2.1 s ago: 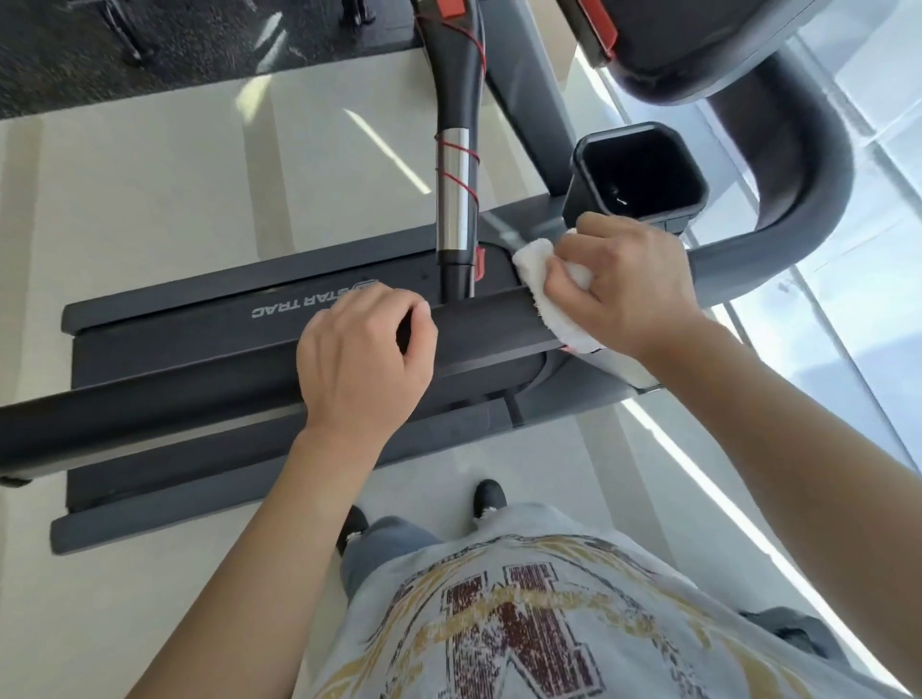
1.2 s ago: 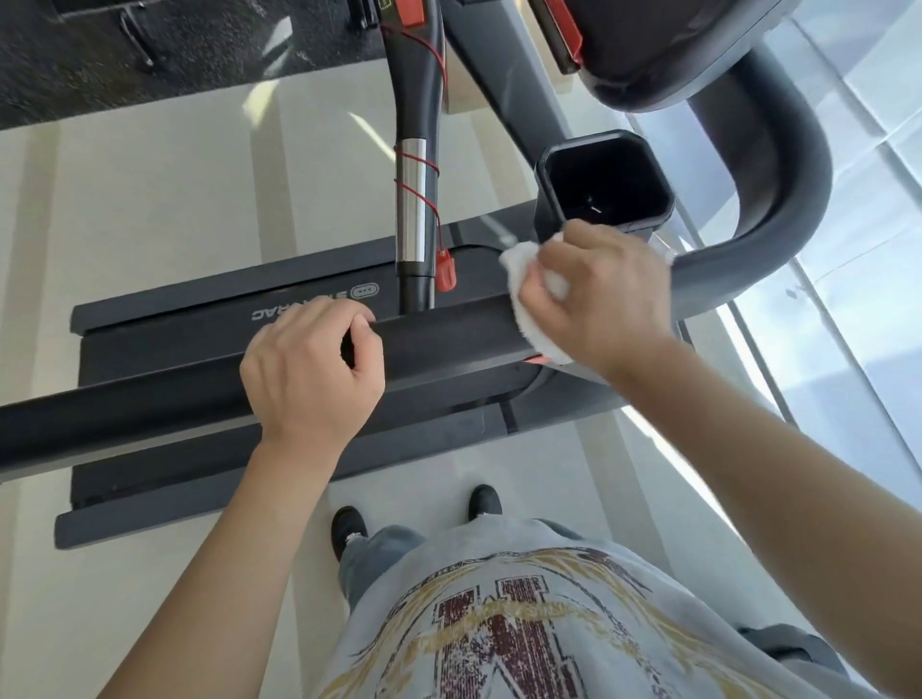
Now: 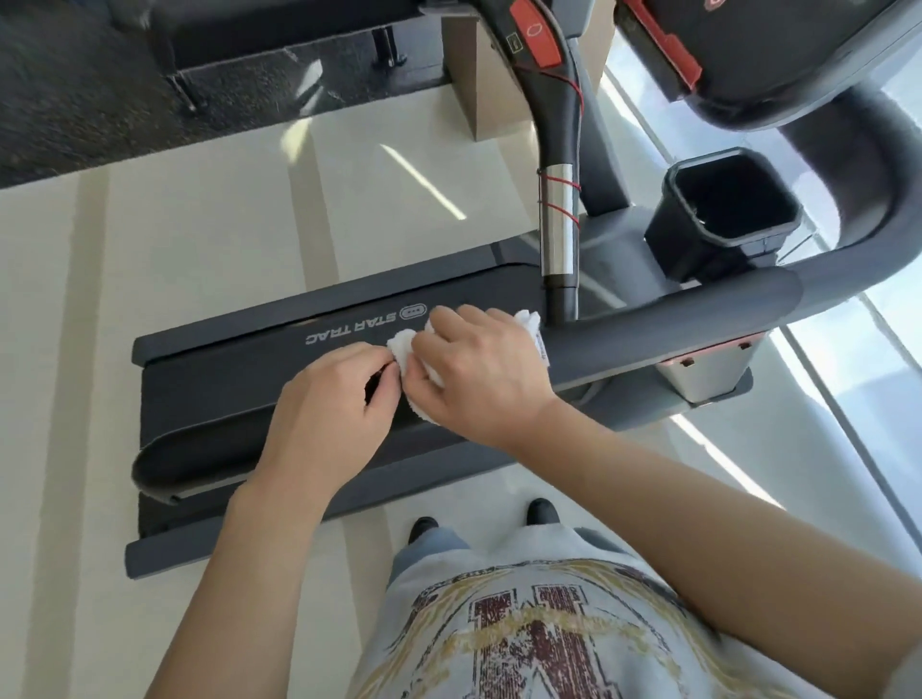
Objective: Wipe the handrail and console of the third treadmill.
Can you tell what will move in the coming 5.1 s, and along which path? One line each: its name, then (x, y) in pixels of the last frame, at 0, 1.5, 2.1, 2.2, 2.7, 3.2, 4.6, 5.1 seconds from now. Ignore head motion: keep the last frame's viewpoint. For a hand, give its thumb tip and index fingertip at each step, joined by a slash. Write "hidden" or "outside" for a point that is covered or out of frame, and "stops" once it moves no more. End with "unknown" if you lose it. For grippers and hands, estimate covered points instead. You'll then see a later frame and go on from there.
white cleaning cloth: (422, 366) (790, 286) (722, 246) (754, 233) (755, 231) (751, 183) (782, 232) (863, 252)
left hand: (390, 365)/(393, 387) (718, 328)/(699, 287) (714, 326)/(682, 296) (714, 324)/(681, 295) (721, 323)/(685, 297) stops
right hand: (421, 341)/(449, 365) (794, 263)/(801, 272) (707, 196)/(715, 208) (745, 189)/(755, 203) (744, 189)/(745, 202) (771, 114)/(771, 144) (782, 209)/(792, 228) (867, 202)/(871, 224)

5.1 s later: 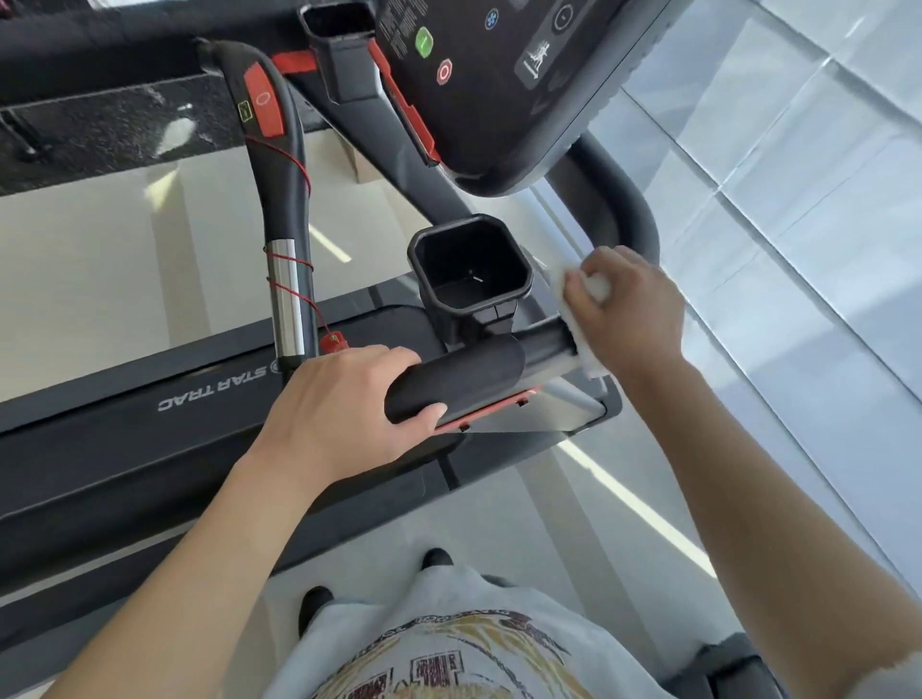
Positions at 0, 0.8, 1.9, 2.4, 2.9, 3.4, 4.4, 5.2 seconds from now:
white cleaning cloth: (582, 314) (417, 372) (213, 373) (274, 298) (263, 327) (260, 196) (267, 173) (270, 184)
left hand: (436, 399)/(419, 374) (416, 407)/(388, 404) (145, 411)/(170, 395) (195, 336)/(214, 306) (193, 316)/(213, 301) (190, 294)/(212, 274) (216, 239)/(241, 234) (247, 244)/(264, 254)
right hand: (574, 268)/(586, 287) (407, 362)/(429, 375) (157, 342)/(212, 333) (247, 272)/(264, 253) (238, 311)/(249, 296) (242, 170)/(261, 157) (246, 185)/(269, 174) (235, 149)/(275, 168)

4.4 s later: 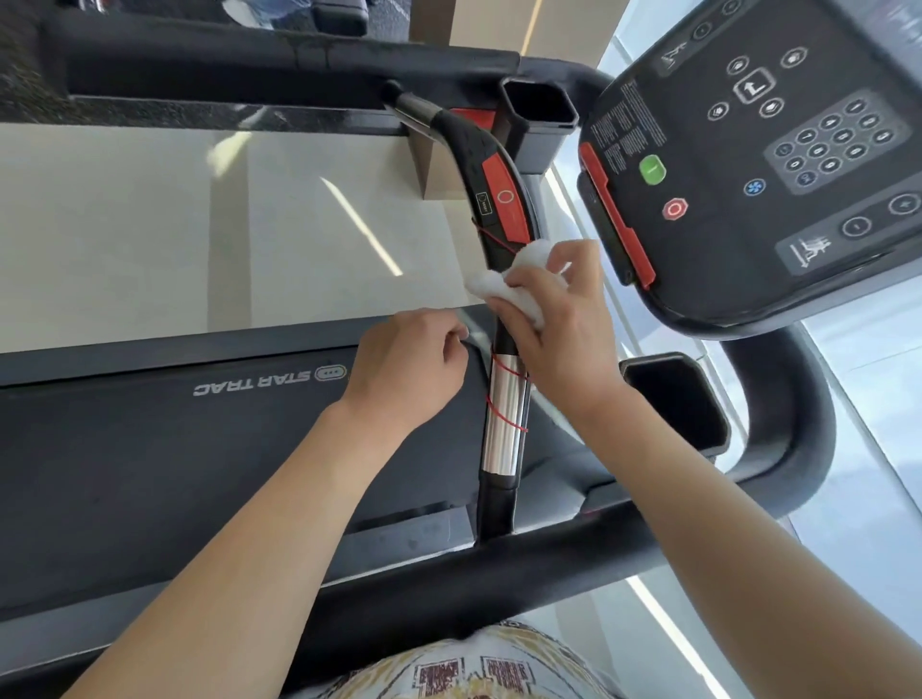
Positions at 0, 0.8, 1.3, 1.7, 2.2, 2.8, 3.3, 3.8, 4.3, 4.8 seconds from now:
white cleaning cloth: (519, 288) (518, 298) (514, 308) (516, 175) (499, 199) (507, 233) (506, 169) (544, 304) (475, 546) (305, 595)
left hand: (447, 336)/(463, 332) (481, 351)/(486, 359) (511, 359)/(500, 330) (514, 357)/(499, 307) (513, 350)/(495, 300) (511, 353)/(494, 301) (511, 359)/(501, 321) (482, 397)/(469, 346) (396, 569)/(407, 531) (259, 644)/(278, 619)
right hand: (498, 297)/(515, 286) (498, 260)/(524, 282) (492, 275)/(515, 286) (495, 144)/(513, 142) (470, 182)/(489, 184) (481, 213)/(502, 213) (496, 140)/(509, 153) (532, 280)/(550, 277) (458, 506)/(490, 533) (303, 566)/(331, 632)

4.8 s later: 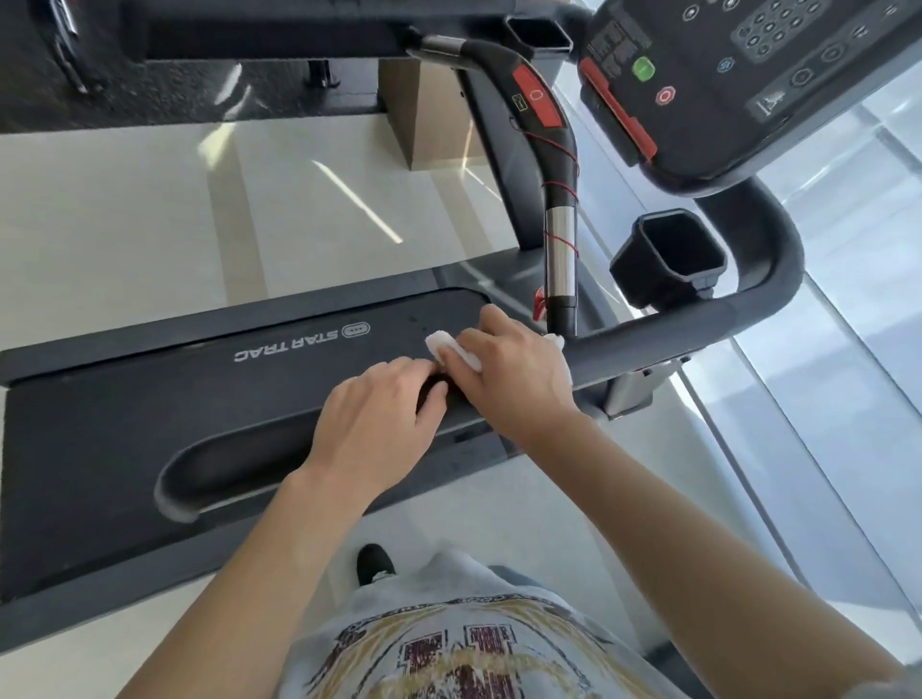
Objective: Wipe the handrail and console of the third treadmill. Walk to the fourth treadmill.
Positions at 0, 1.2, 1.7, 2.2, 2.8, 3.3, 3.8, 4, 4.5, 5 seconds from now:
white cleaning cloth: (458, 355) (295, 474) outside outside hidden hidden outside outside outside hidden
left hand: (437, 380)/(438, 380) (242, 613)/(189, 575) outside unknown
right hand: (451, 340)/(482, 371) (290, 478)/(327, 484) outside unknown

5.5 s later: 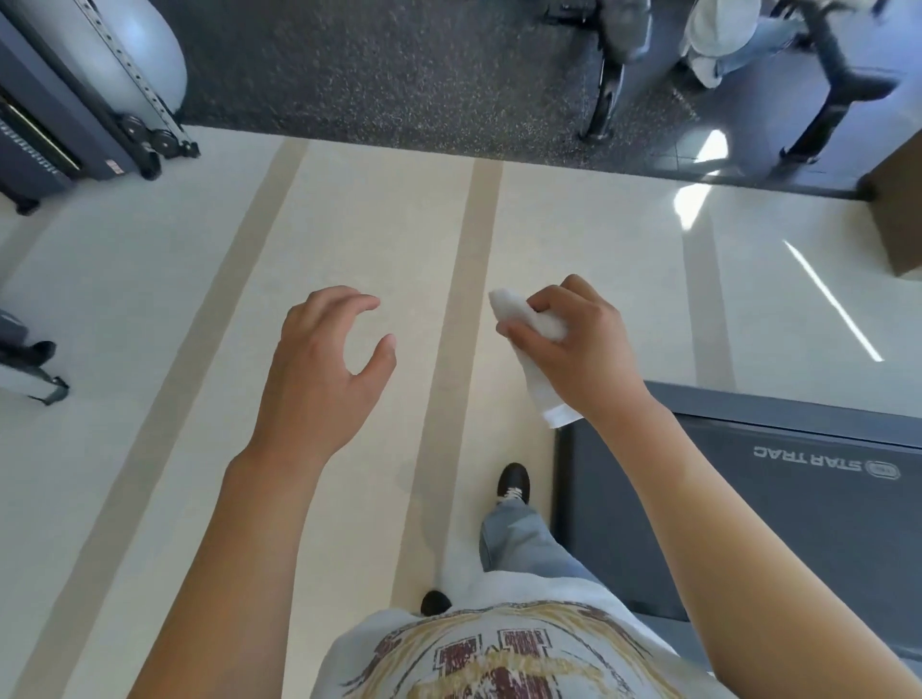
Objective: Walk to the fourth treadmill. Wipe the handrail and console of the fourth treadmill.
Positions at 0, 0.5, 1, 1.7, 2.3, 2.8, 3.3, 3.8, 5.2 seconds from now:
white cleaning cloth: (532, 352) (637, 182) (688, 138) (665, 52) (793, 63) outside outside outside outside
left hand: (384, 338)/(378, 307) (528, 156)/(521, 137) (599, 87)/(598, 73) outside outside/(761, 2) (897, 6)/(902, 7) outside outside outside
right hand: (506, 324)/(527, 328) (629, 151)/(638, 167) (688, 111)/(693, 126) (670, 27)/(671, 43) (806, 38)/(804, 56) outside outside outside outside

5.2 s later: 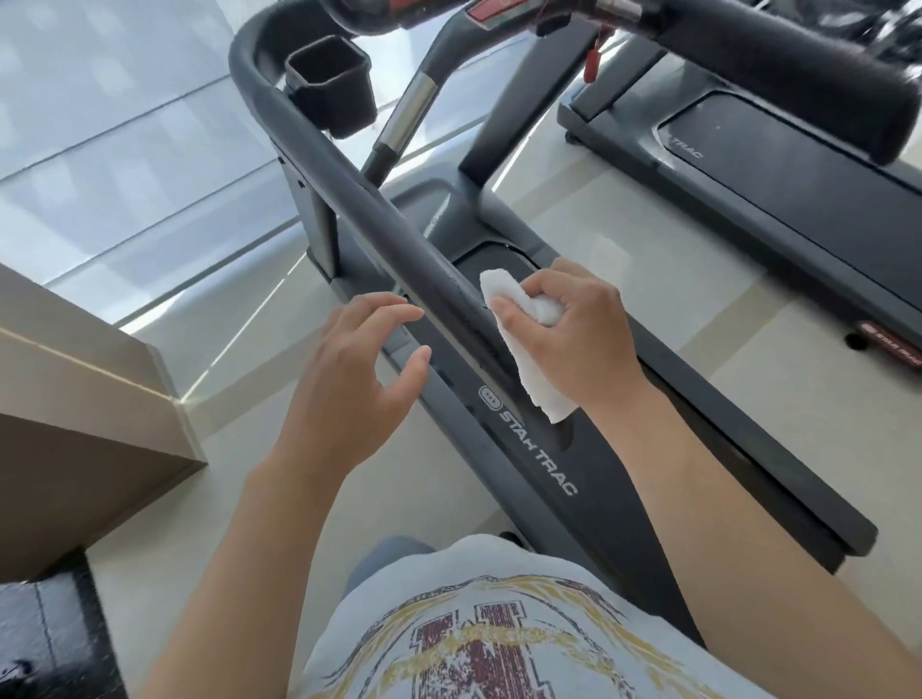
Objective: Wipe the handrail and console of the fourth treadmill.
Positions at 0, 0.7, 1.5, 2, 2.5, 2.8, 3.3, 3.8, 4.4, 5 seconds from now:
white cleaning cloth: (524, 336) (467, 271) (527, 346) (490, 313) (549, 378) (527, 348) (533, 362) (532, 343) (525, 367) (516, 388)
left hand: (418, 353)/(417, 319) (396, 248)/(408, 230) (427, 284)/(442, 263) (454, 322)/(477, 292) (474, 355)/(500, 317) (474, 357)/(504, 318) (474, 356)/(503, 320) (481, 358)/(507, 316) (451, 304)/(478, 296) (450, 299)/(475, 297)
right hand: (502, 298)/(518, 312) (470, 247)/(486, 288) (547, 322)/(534, 359) (493, 273)/(507, 307) (559, 339)/(569, 379) (518, 318)/(524, 339) (546, 325)/(546, 354) (541, 309)/(545, 343) (537, 361)/(541, 383) (532, 389)/(522, 403)

